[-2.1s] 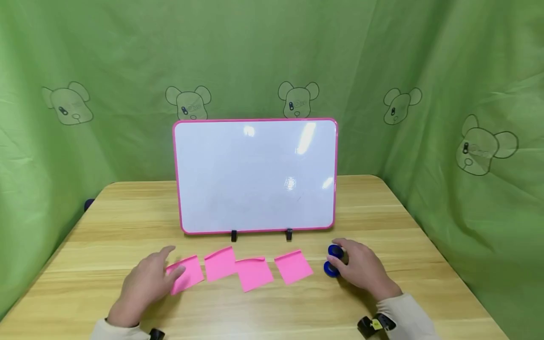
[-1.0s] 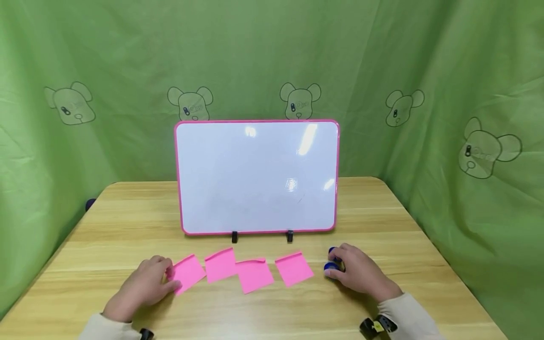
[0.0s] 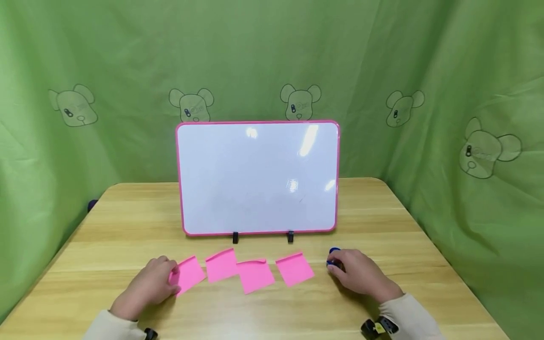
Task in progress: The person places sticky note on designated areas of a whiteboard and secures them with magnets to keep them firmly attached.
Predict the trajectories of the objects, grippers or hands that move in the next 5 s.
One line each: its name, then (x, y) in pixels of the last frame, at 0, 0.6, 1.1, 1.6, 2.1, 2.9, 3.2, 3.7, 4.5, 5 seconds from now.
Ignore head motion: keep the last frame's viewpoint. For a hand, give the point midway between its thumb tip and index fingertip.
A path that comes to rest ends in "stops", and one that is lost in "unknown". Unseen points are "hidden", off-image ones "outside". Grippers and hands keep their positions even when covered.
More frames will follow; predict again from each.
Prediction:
pink sticky note: (187, 275) (186, 276) (189, 270) (189, 259) (190, 252) (192, 237) (192, 233) (194, 227) (202, 212) (202, 207)
round blue magnet: (333, 264) (334, 261) (333, 254) (333, 244) (331, 237) (324, 223) (320, 217) (314, 209) (304, 201) (298, 195)
left hand: (193, 281) (192, 273) (195, 265) (196, 255) (197, 249) (197, 234) (197, 231) (201, 224) (208, 210) (209, 204)
right hand: (340, 263) (343, 253) (343, 247) (342, 241) (338, 235) (331, 222) (328, 216) (322, 207) (313, 198) (307, 194)

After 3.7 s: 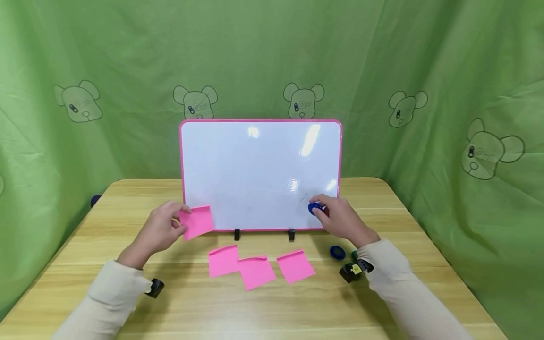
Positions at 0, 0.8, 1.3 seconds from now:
pink sticky note: (196, 223) (204, 209) (205, 203)
round blue magnet: (315, 208) (306, 199) (300, 194)
left hand: (203, 220) (210, 206) (212, 201)
right hand: (324, 206) (315, 197) (309, 192)

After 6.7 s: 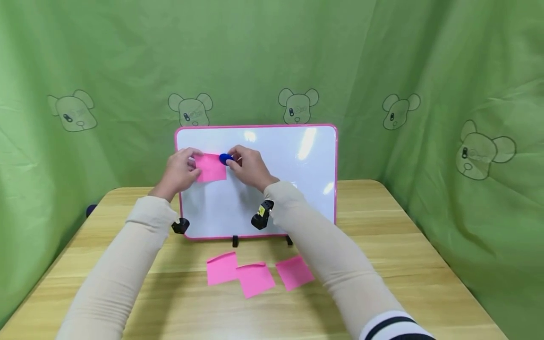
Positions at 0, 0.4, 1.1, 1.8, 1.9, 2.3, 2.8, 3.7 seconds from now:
round blue magnet: (226, 159) (223, 157) (215, 152) stops
right hand: (241, 159) (239, 158) (232, 153) (229, 152) (230, 152) (232, 151) (233, 151) (246, 156)

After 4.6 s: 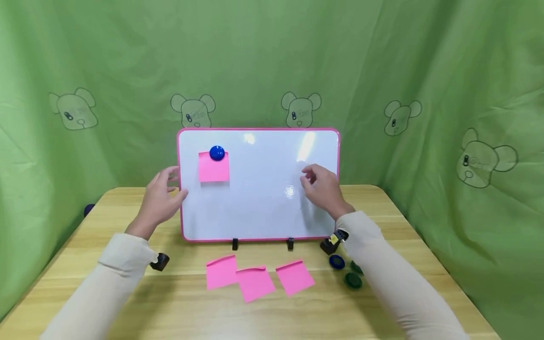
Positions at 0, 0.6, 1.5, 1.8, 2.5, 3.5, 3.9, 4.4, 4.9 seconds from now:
left hand: (198, 178) (196, 205) (204, 217) unknown
right hand: (315, 175) (351, 201) (347, 217) (349, 218) (354, 219) (354, 223) stops

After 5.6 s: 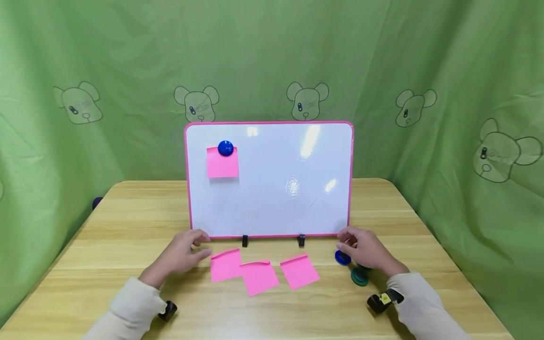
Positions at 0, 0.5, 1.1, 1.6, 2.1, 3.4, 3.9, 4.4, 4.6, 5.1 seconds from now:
pink sticky note: (226, 265) (226, 265) (226, 265) (226, 266) (223, 265) (220, 249) (222, 240) (225, 232) (229, 229) (233, 224)
round blue magnet: (343, 257) (343, 257) (342, 255) (343, 255) (343, 255) (343, 249) (341, 241) (339, 233) (339, 231) (339, 225)
left hand: (225, 246) (233, 263) (235, 267) (234, 267) (231, 264) (227, 243) (228, 235) (231, 228) (234, 227) (238, 222)
right hand: (349, 241) (344, 252) (343, 253) (347, 246) (350, 244) (351, 242) (350, 234) (351, 228) (351, 226) (351, 222)

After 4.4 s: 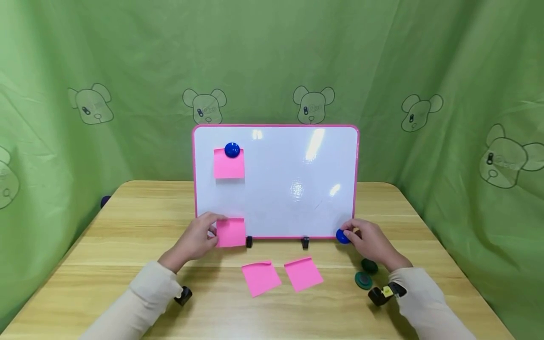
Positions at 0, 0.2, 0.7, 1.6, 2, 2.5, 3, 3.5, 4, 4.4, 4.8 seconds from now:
pink sticky note: (230, 232) (233, 229) (238, 225) (248, 218) (252, 214) (257, 208) (262, 205) (268, 200) (272, 193) (275, 189) (276, 185)
round blue magnet: (343, 236) (343, 234) (343, 228) (337, 219) (334, 214) (331, 209) (325, 202) (320, 195) (317, 188) (314, 185) (309, 179)
left hand: (236, 228) (239, 227) (243, 223) (249, 218) (250, 213) (258, 211) (266, 201) (272, 197) (277, 191) (280, 188) (280, 183)
right hand: (355, 231) (355, 229) (355, 225) (350, 216) (348, 211) (344, 205) (339, 198) (334, 191) (331, 185) (328, 181) (325, 176)

